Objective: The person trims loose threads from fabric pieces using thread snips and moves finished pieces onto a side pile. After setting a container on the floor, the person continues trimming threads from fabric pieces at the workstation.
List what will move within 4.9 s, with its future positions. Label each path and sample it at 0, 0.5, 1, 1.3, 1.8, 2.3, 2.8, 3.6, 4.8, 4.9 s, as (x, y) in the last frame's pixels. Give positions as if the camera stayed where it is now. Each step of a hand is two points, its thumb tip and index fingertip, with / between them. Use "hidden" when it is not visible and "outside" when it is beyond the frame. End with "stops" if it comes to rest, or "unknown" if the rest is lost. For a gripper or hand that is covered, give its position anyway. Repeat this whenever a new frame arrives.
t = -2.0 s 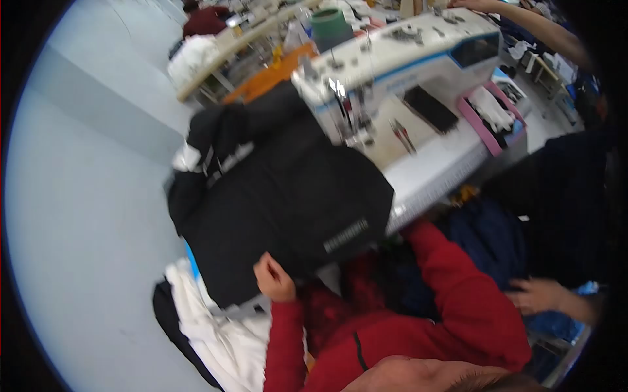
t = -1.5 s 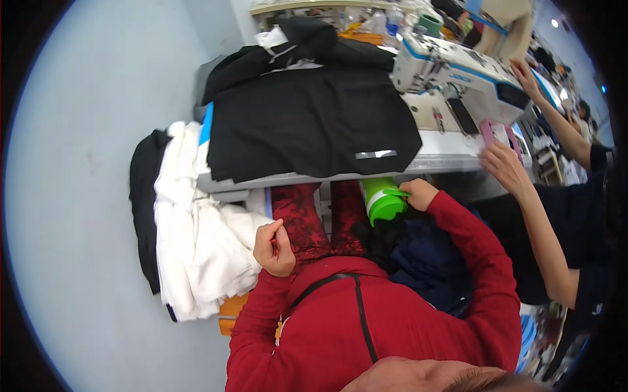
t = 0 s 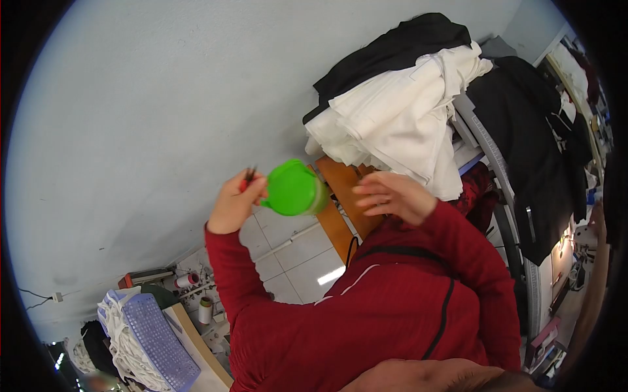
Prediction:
green-lidded plastic container: (294, 188) (276, 201) (293, 189) (281, 196) (277, 205) stops
red thread snips: (247, 179) (261, 192) (281, 192) (283, 199) (276, 209) (328, 190) (337, 188) (347, 196) hidden hidden
left hand: (264, 179)/(266, 184) (267, 192)/(268, 195) (285, 188)/(286, 192) (284, 195)/(283, 198) (277, 206)/(274, 207) (323, 190)/(324, 180) (332, 187)/(332, 178) (345, 197)/(349, 185) (349, 192)/(352, 184) (349, 193)/(351, 183)
right hand: (380, 177)/(366, 183) (457, 219)/(450, 214) (505, 235)/(498, 231) (541, 242)/(535, 235) (547, 243)/(544, 237) (545, 250)/(542, 245) (546, 245)/(541, 240) (451, 321)/(470, 313) stops

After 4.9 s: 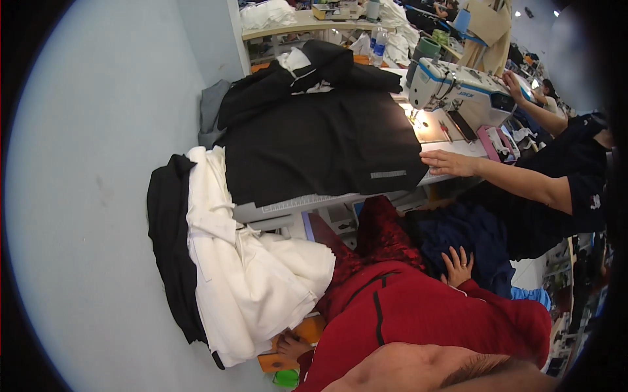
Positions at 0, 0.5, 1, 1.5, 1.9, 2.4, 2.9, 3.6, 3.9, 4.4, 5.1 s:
left hand: (293, 336)/(285, 333) (314, 317)/(308, 313) (384, 283)/(382, 275) (410, 276)/(409, 268) (386, 274)/(385, 267) (371, 276)/(370, 269) (360, 280)/(360, 273) (354, 284)/(353, 277) (351, 285)/(351, 278) (347, 287)/(346, 281) (223, 306)/(221, 305)
right hand: (443, 276)/(445, 255) (422, 252)/(438, 237) (542, 294)/(531, 295) (540, 289)/(521, 285) (536, 285)/(537, 275) (531, 292)/(533, 280) (366, 341)/(338, 339) (359, 220)/(356, 204) (349, 253)/(343, 244) (331, 316)/(322, 312) (338, 278)/(330, 276)

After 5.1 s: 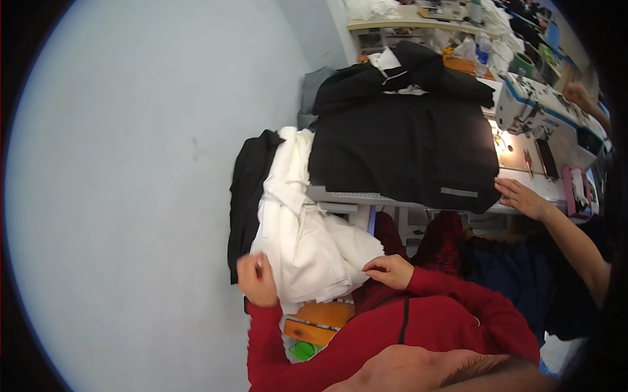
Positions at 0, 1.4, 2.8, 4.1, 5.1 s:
red thread snips: (259, 269) (341, 179) (363, 210) stops
left hand: (264, 258)/(262, 257) (345, 179)/(343, 175) (369, 214)/(366, 211) (369, 210)/(363, 207) (369, 209)/(364, 206)
right hand: (369, 273)/(365, 269) (414, 213)/(408, 207) (376, 195)/(373, 199) stops

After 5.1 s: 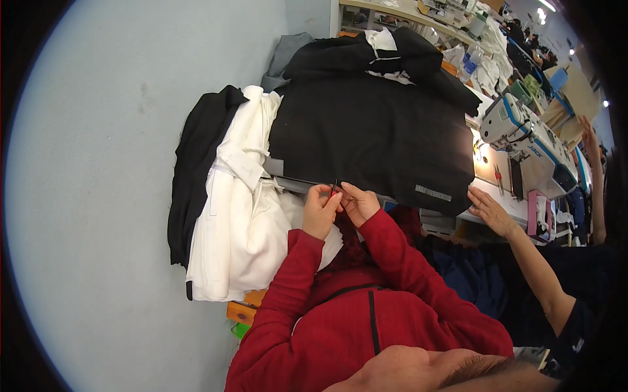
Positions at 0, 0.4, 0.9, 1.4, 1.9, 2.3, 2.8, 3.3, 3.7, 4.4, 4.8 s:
red thread snips: (332, 192) (333, 191) (333, 191) (331, 191) (331, 193) (332, 192) (295, 197) (298, 201) (295, 198) (300, 204) (284, 174)
left hand: (337, 194)/(330, 190) (338, 194)/(330, 190) (338, 193)/(329, 189) (335, 194)/(328, 189) (337, 195)/(328, 189) (338, 197)/(329, 189) (310, 195)/(305, 188) (312, 198)/(306, 191) (308, 194)/(307, 190) (303, 194)/(304, 191) (299, 171)/(286, 167)
right hand: (347, 184)/(343, 187) (347, 185)/(342, 187) (347, 185)/(342, 187) (348, 184)/(342, 186) (347, 185)/(342, 186) (348, 184)/(342, 186) (391, 278)/(369, 278) (497, 349)/(483, 368) (486, 374)/(469, 385) (472, 389)/(471, 387) (474, 329)/(471, 340)

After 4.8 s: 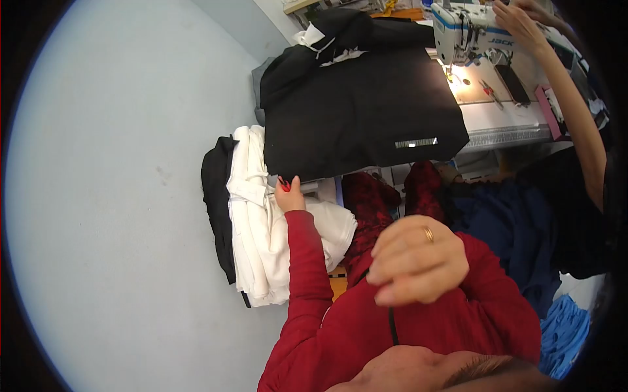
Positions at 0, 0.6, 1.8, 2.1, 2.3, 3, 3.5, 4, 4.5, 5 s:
red thread snips: (285, 184) (279, 207) (126, 167) (205, 147) (205, 142) (350, 139) (343, 140) (324, 159) (302, 188) (346, 192)
black fabric piece with lettered label: (363, 113) (359, 113) (151, 187) (224, 154) (228, 153) (216, 188) stops
left hand: (294, 177)/(286, 178) (288, 200)/(286, 197) (134, 167)/(132, 160) (209, 152)/(209, 146) (211, 145)/(209, 139) (353, 141)/(352, 136) (349, 141)/(350, 134) (320, 161)/(320, 150) (305, 184)/(301, 179) (353, 195)/(349, 186)
right hand: (398, 278)/(381, 290) (324, 184)/(307, 159) (370, 203)/(367, 195) (387, 204)/(383, 198) (390, 205)/(387, 200) (381, 210)/(377, 206) (367, 147)/(357, 145) (373, 140)/(365, 137) (362, 159)/(356, 160) (356, 168)/(353, 168)

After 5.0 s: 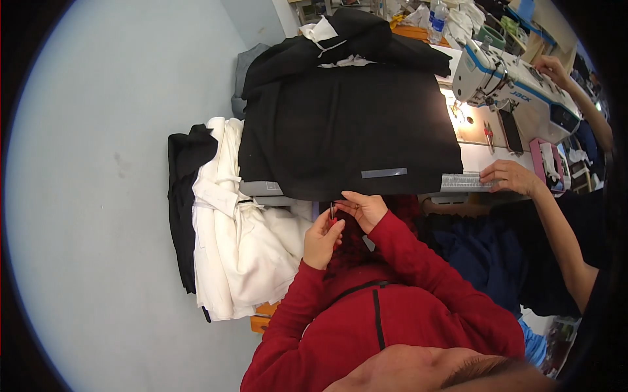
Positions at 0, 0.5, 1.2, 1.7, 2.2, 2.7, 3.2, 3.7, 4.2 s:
left hand: (340, 222)/(336, 209) (342, 217)/(341, 214) (343, 214)/(342, 213) stops

